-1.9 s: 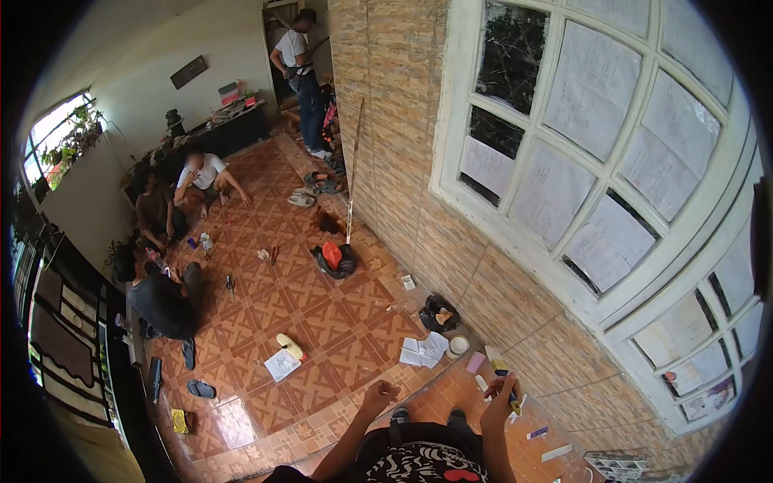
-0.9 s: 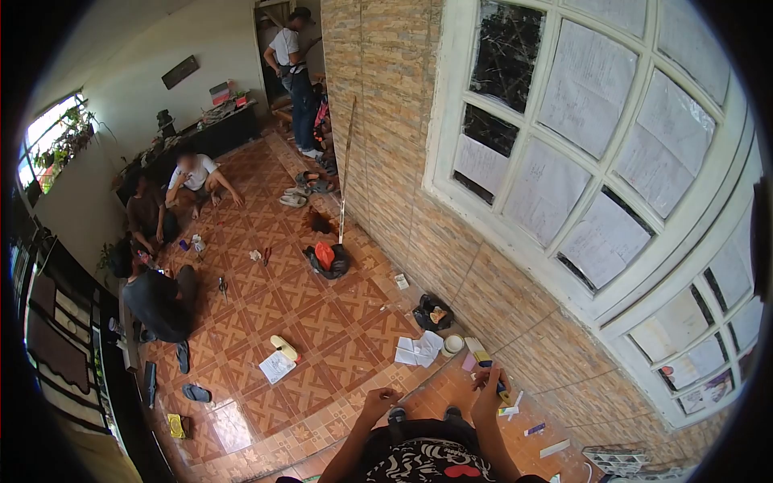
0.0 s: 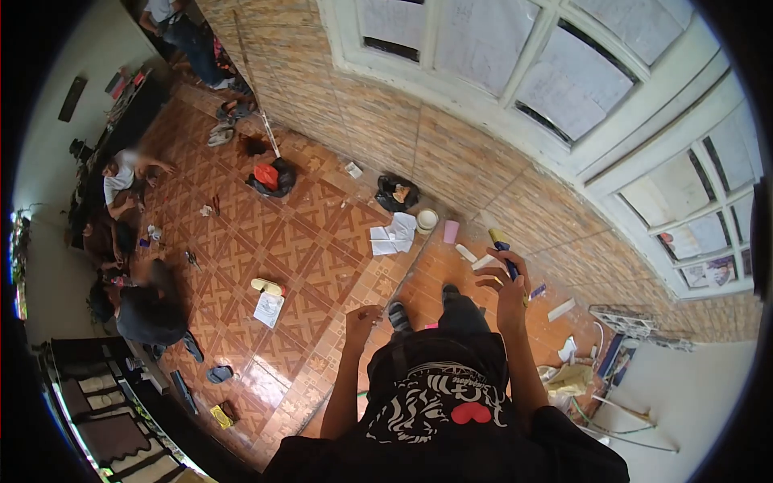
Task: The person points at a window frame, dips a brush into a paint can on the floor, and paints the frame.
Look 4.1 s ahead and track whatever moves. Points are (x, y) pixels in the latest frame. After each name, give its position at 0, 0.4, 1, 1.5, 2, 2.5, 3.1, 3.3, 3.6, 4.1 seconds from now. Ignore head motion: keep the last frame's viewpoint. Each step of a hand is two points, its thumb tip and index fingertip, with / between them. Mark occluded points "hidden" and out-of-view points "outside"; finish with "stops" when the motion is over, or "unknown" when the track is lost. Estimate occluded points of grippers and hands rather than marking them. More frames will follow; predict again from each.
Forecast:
blue and yellow paintbrush: (506, 255) (539, 235) (560, 173) (519, 175) (429, 148) (433, 190) (430, 210) stops
left hand: (377, 308)/(380, 308) (410, 277)/(415, 279) (432, 263)/(436, 263) (417, 245)/(421, 245) (341, 187)/(348, 191) (373, 227)/(380, 229) (386, 256)/(392, 260) (387, 256)/(392, 260) (386, 245)/(391, 249) (384, 247)/(389, 251)
right hand: (523, 274)/(503, 252) (564, 261)/(531, 233) (590, 197)/(548, 174) (535, 181)/(514, 181) (437, 151)/(433, 156) (439, 191)/(435, 193) (434, 209)/(434, 213) stops

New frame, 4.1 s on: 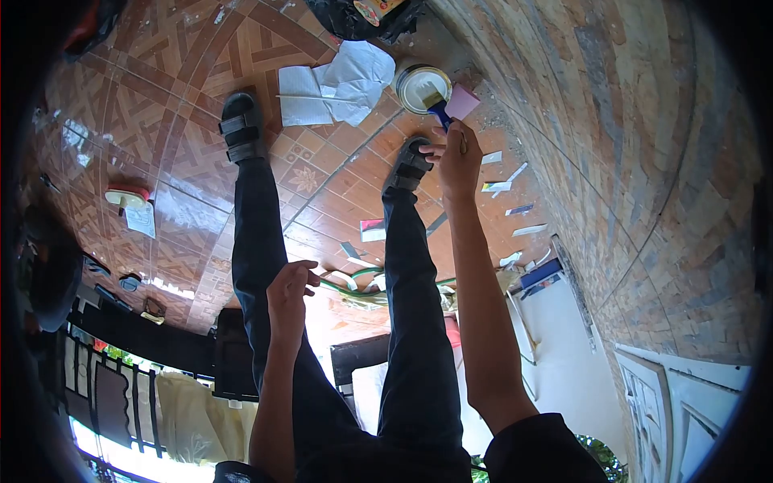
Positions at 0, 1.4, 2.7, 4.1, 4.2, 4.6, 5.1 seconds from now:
blue and yellow paintbrush: (442, 114) (444, 131) (484, 170) hidden hidden hidden hidden
left hand: (302, 268)/(316, 266) (315, 271)/(327, 270) (299, 315)/(314, 308) outside outside unknown
right hand: (453, 124)/(447, 121) (458, 139)/(443, 135) (506, 187)/(487, 171) unknown

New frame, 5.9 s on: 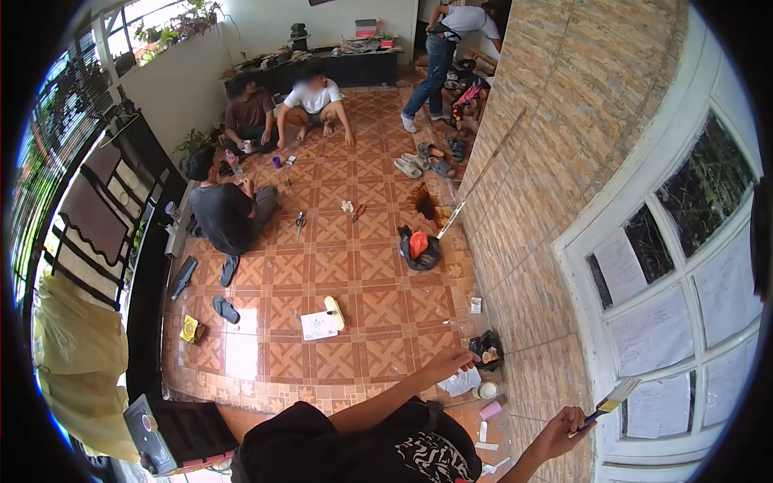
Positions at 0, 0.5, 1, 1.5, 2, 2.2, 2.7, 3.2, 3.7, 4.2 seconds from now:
blue and yellow paintbrush: (598, 413) (607, 414) (601, 413) (626, 393) (636, 405) (634, 414) (628, 402) (614, 342) (594, 335) (597, 327)
left hand: (470, 354)/(477, 360) (457, 360)/(466, 364) (459, 358)/(467, 362) (485, 351)/(491, 355) (509, 358)/(513, 362) (519, 369)/(520, 372) (524, 360)/(524, 359) (496, 269)/(491, 271) (491, 240)/(480, 247) (482, 238)/(480, 244)
right hand: (593, 421)/(584, 426) (597, 422)/(585, 430) (595, 421)/(582, 428) (625, 400)/(614, 404) (633, 411)/(623, 414) (633, 421)/(621, 424) (632, 407)/(624, 404) (620, 346)/(618, 337) (590, 335)/(596, 331) (600, 328)/(596, 326)

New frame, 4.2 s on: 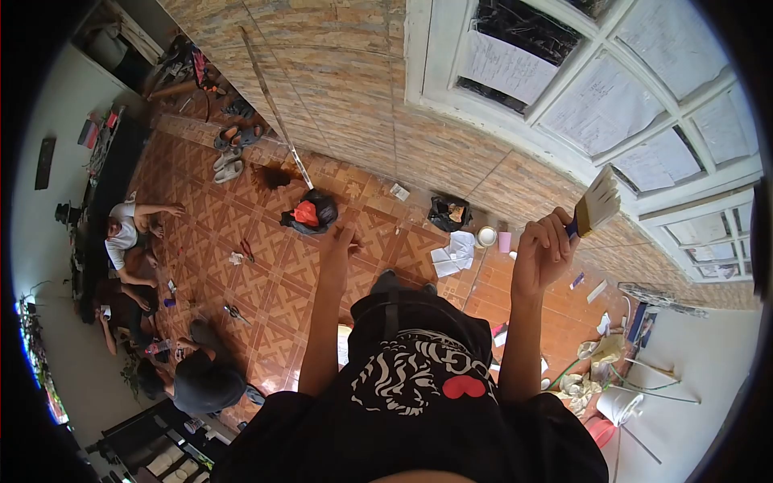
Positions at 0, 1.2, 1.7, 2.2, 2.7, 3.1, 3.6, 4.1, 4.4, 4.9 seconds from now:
blue and yellow paintbrush: (574, 227) outside hidden hidden hidden hidden hidden outside outside hidden
left hand: (347, 224)/(353, 229) (337, 94)/(344, 99) (334, 109)/(341, 115) (324, 97)/(331, 100) (320, 99)/(327, 102) (316, 102)/(324, 104) (324, 111)/(330, 114) (323, 110)/(329, 113) (318, 112)/(324, 115) (310, 111)/(317, 114)
right hand: (578, 222)/(574, 229) outside unknown

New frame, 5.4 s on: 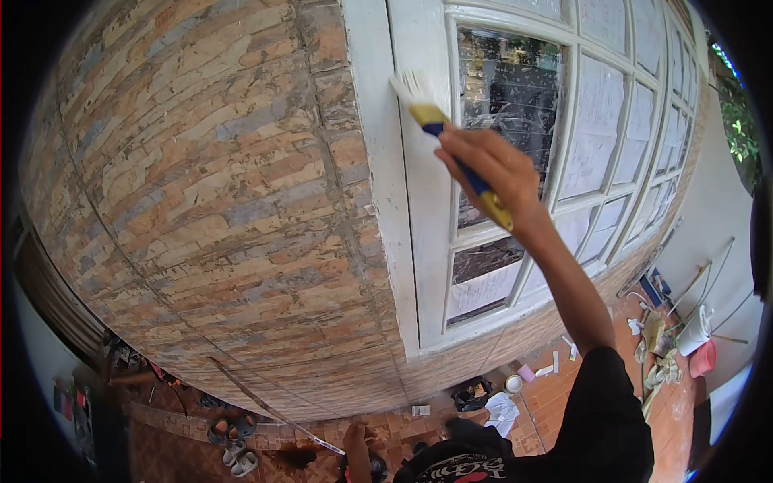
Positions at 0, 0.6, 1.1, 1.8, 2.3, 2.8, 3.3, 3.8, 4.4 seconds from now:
blue and yellow paintbrush: (448, 147) (454, 334) (469, 247) (458, 320) (454, 303) (448, 298) (447, 313) (448, 321) (468, 378)
left hand: (360, 427)/(365, 425) (363, 425)/(370, 423) (359, 441)/(365, 439) (375, 429)/(378, 424) (388, 423)/(390, 424) (383, 428)/(380, 438) (373, 423)/(376, 432) (354, 446)/(369, 451) (421, 462)/(418, 458)
right hand: (444, 162)/(446, 140) (452, 331)/(453, 331) (461, 245)/(465, 237) (463, 321)/(462, 329) (448, 301)/(453, 300) (446, 298)/(451, 299) (443, 311)/(443, 310) (441, 316)/(445, 313) (468, 374)/(470, 376)

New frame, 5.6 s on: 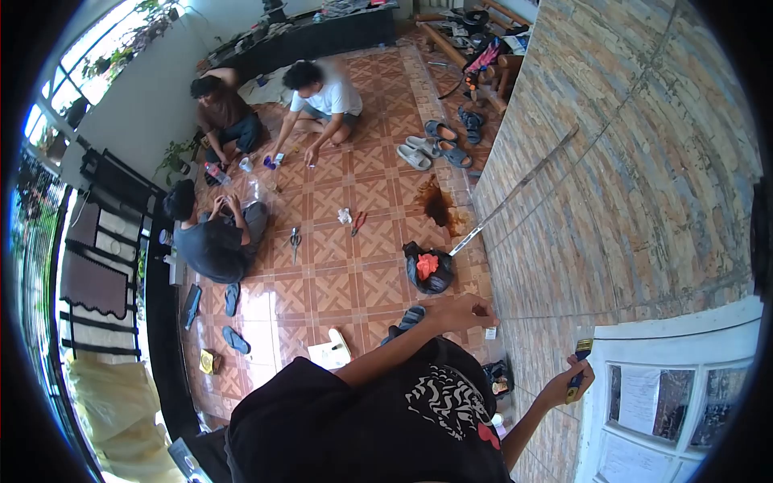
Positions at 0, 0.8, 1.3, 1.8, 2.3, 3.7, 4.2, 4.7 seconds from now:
blue and yellow paintbrush: (579, 366) (636, 378) (724, 382) (604, 375) (668, 384) (618, 377) (645, 380) (673, 378)
left hand: (495, 322)/(493, 321) (506, 282)/(498, 274) (508, 288)/(503, 283) (536, 304)/(531, 300) (540, 319)/(535, 314) (539, 343)/(540, 340) (553, 333)/(549, 328) (552, 336)/(548, 337)
right hand: (586, 363)/(581, 364) (641, 378)/(637, 381) (725, 379)/(725, 382) (606, 370)/(606, 373) (669, 386)/(666, 387) (617, 374)/(619, 376) (647, 375)/(649, 378) (669, 376)/(672, 381)

